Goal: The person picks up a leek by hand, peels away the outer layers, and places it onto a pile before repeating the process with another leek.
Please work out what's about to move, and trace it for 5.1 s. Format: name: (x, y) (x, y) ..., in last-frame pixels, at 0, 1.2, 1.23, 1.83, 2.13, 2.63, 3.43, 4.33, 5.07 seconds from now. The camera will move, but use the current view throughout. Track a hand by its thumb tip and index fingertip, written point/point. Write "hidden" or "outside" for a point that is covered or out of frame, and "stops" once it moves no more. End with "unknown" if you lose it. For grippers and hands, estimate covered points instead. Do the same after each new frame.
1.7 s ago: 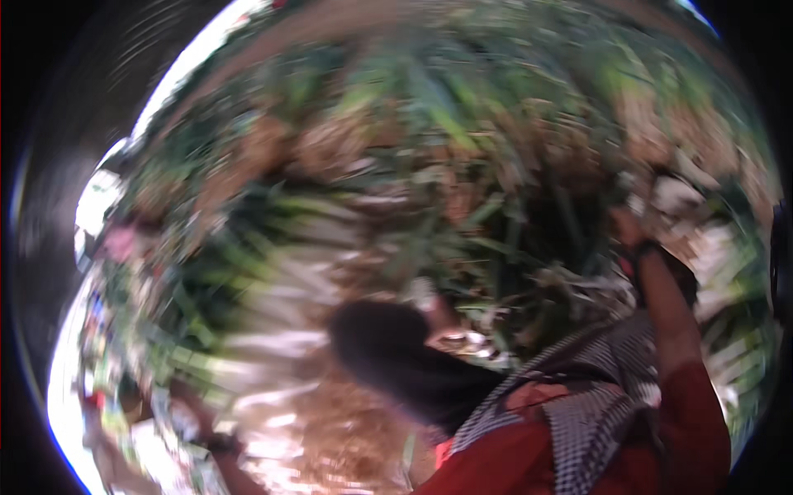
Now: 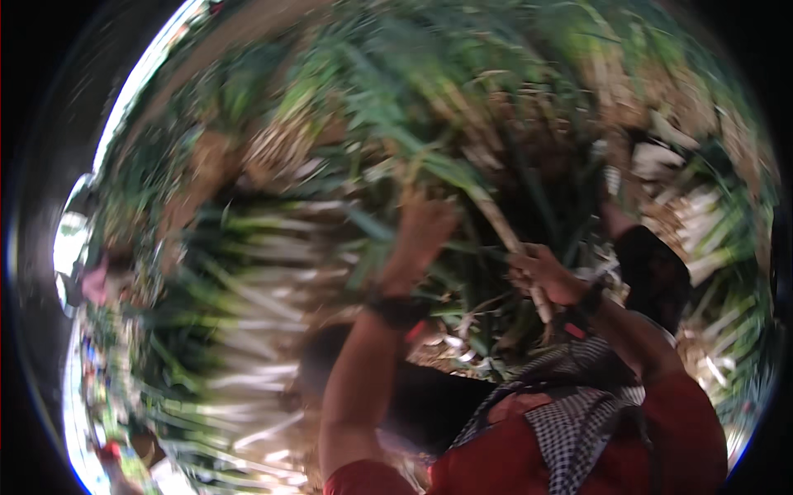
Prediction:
leek with long white stalk: (477, 196) (430, 122) (427, 120) (435, 122) (379, 139) (405, 118) (398, 113) (429, 87) (424, 105)
left hand: (447, 221)/(450, 217) (436, 142)/(439, 131) (433, 139)/(441, 124) (455, 129)/(458, 134) (466, 164)/(469, 163) (532, 257)/(521, 256) (441, 150)/(412, 145) (534, 238)/(541, 239) (466, 154)/(448, 140)
right hand: (514, 258)/(515, 267) (507, 289)/(511, 305) (507, 291)/(509, 308) (501, 290)/(503, 311) (512, 293)/(512, 301) (516, 277)/(514, 285) (486, 288)/(482, 272) (500, 257)/(512, 242) (498, 261)/(505, 270)

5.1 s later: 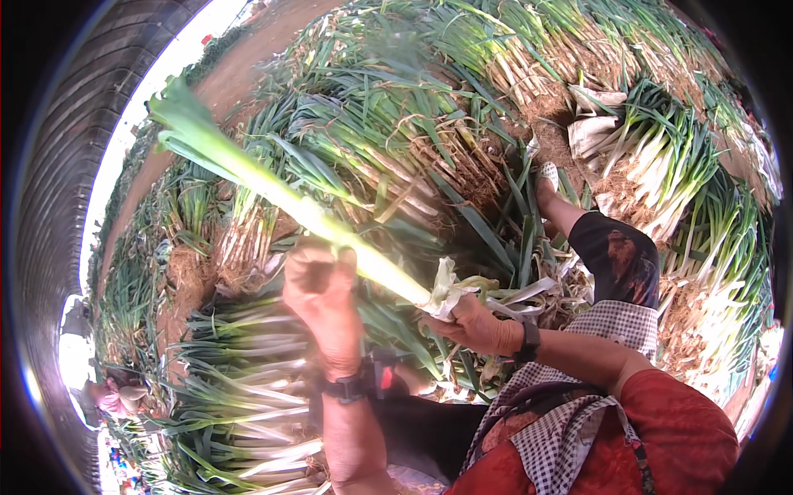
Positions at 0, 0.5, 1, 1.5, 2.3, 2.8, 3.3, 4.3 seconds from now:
leek with long white stalk: (312, 219) (361, 200) (332, 266) (315, 282) (292, 309) (309, 293) outside hidden
left hand: (350, 255)/(329, 252) (481, 320)/(484, 311) (291, 254)/(301, 224) (258, 271)/(279, 262) (230, 284)/(238, 279) (271, 281)/(273, 279) outside (333, 278)/(335, 263)
right hand: (434, 318)/(442, 324) (446, 313)/(443, 304) (424, 316)/(407, 305) (492, 236)/(485, 236) (415, 343)/(410, 325) (461, 375)/(459, 366) (498, 294)/(498, 287) (464, 254)/(470, 258)

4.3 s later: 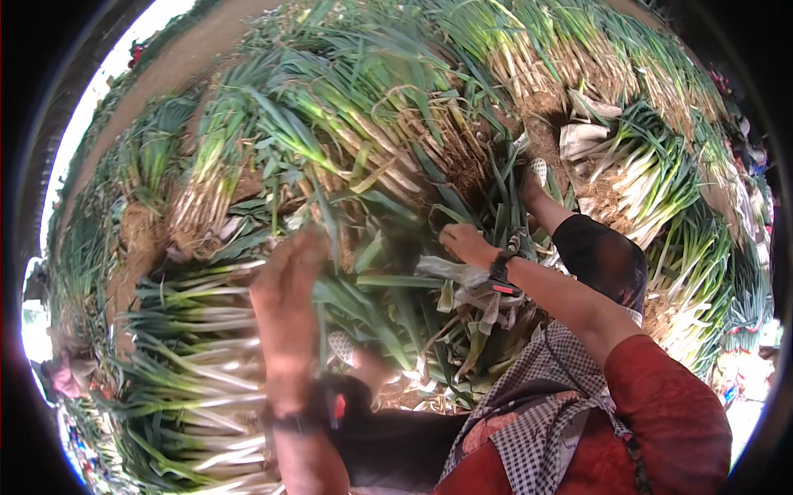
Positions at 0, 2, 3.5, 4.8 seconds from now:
thick leek with long green leaves: hidden (359, 221) (331, 180) (341, 245)
left hand: (312, 253)/(312, 235) (334, 192)/(341, 177) (333, 204)/(336, 184) (300, 218)/(318, 198)
right hand: (442, 238)/(447, 243) (483, 333)/(476, 325) (429, 283)/(430, 273) (375, 265)/(373, 233)

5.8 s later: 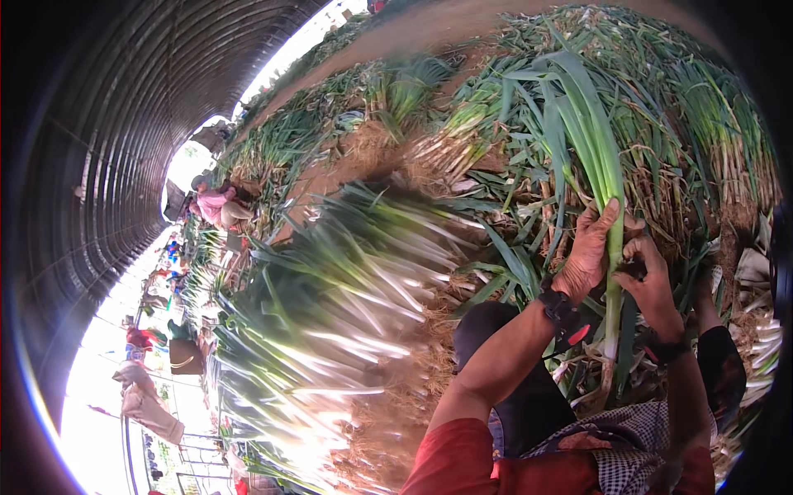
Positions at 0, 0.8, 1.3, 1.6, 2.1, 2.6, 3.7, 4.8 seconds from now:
thick leek with long green leaves: (615, 235) (599, 229) (564, 208) (584, 209) (585, 217) (595, 226) (586, 227) (582, 237)
left hand: (612, 201)/(619, 205) (605, 200)/(607, 204) (560, 175)/(561, 166) (578, 180)/(584, 177) (574, 182)/(576, 185) (564, 159)/(591, 177) (580, 178)/(596, 195) (562, 171)/(568, 191)
right hand: (619, 271)/(630, 259) (611, 267)/(612, 244) (605, 360)/(604, 355) (608, 271)/(616, 261) (609, 279)/(619, 271) (628, 267)/(630, 244) (593, 278)/(604, 269) (618, 294)/(621, 286)

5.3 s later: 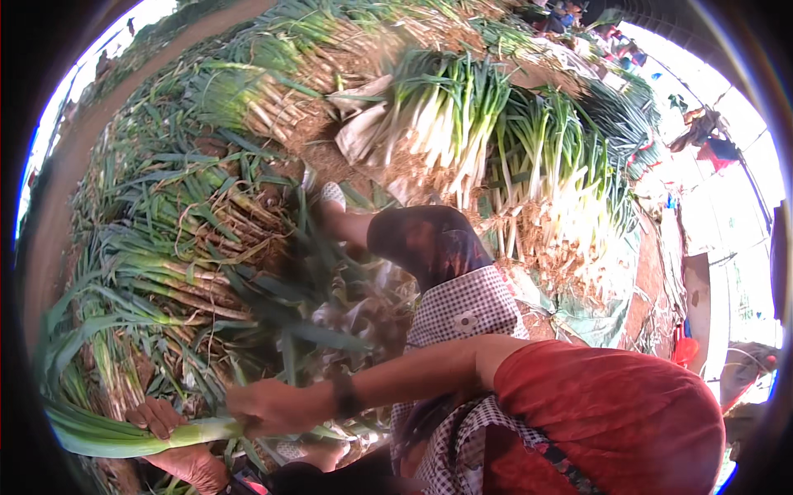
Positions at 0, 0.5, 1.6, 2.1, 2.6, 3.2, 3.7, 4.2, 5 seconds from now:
thick leek with long green leaves: (188, 434) (170, 399) (201, 364) (175, 383) (171, 409) (111, 365) (109, 345) (108, 335) (123, 385)
left hand: (133, 428)/(144, 425) (149, 390)/(151, 361) (154, 368)/(151, 346) (130, 380)/(137, 350) (104, 421)/(114, 393) (199, 358)/(198, 349) (146, 357)/(137, 360) (151, 349)/(134, 355) (128, 411)/(116, 369)
right hand: (255, 439)/(246, 420) (243, 417)/(235, 399) (338, 378)/(332, 372) (248, 403)/(241, 383) (318, 401)/(305, 388) (250, 392)/(245, 366) (242, 379)/(242, 355) (245, 371)/(245, 346) (259, 403)/(256, 379)

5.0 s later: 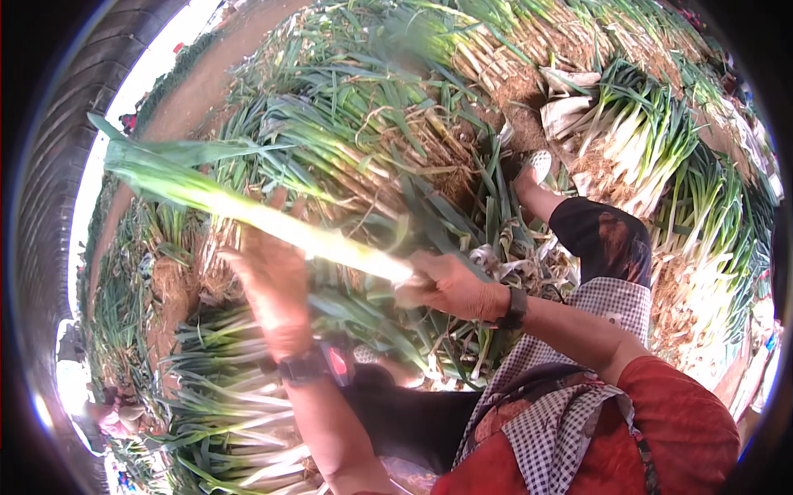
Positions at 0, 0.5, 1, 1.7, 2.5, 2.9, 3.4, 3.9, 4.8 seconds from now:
thick leek with long green leaves: (266, 220) (273, 251) (284, 248) (284, 272) (285, 248) (280, 264) (287, 255) (277, 280) (288, 312)
left hand: (270, 241)/(272, 202) (241, 264)/(244, 213) (253, 262)/(263, 212) (214, 275)/(244, 213) (248, 256)/(272, 220) (232, 260)/(251, 237) (246, 252)/(262, 229) (198, 283)/(211, 246) (181, 293)/(187, 277)
right hand: (405, 297)/(413, 275) (356, 285)/(354, 262) (361, 283)/(369, 272) (479, 220)/(477, 226) (397, 300)/(397, 281) (431, 323)/(419, 313) (384, 289)/(386, 272) (464, 282)/(465, 284) (448, 297)/(440, 310)

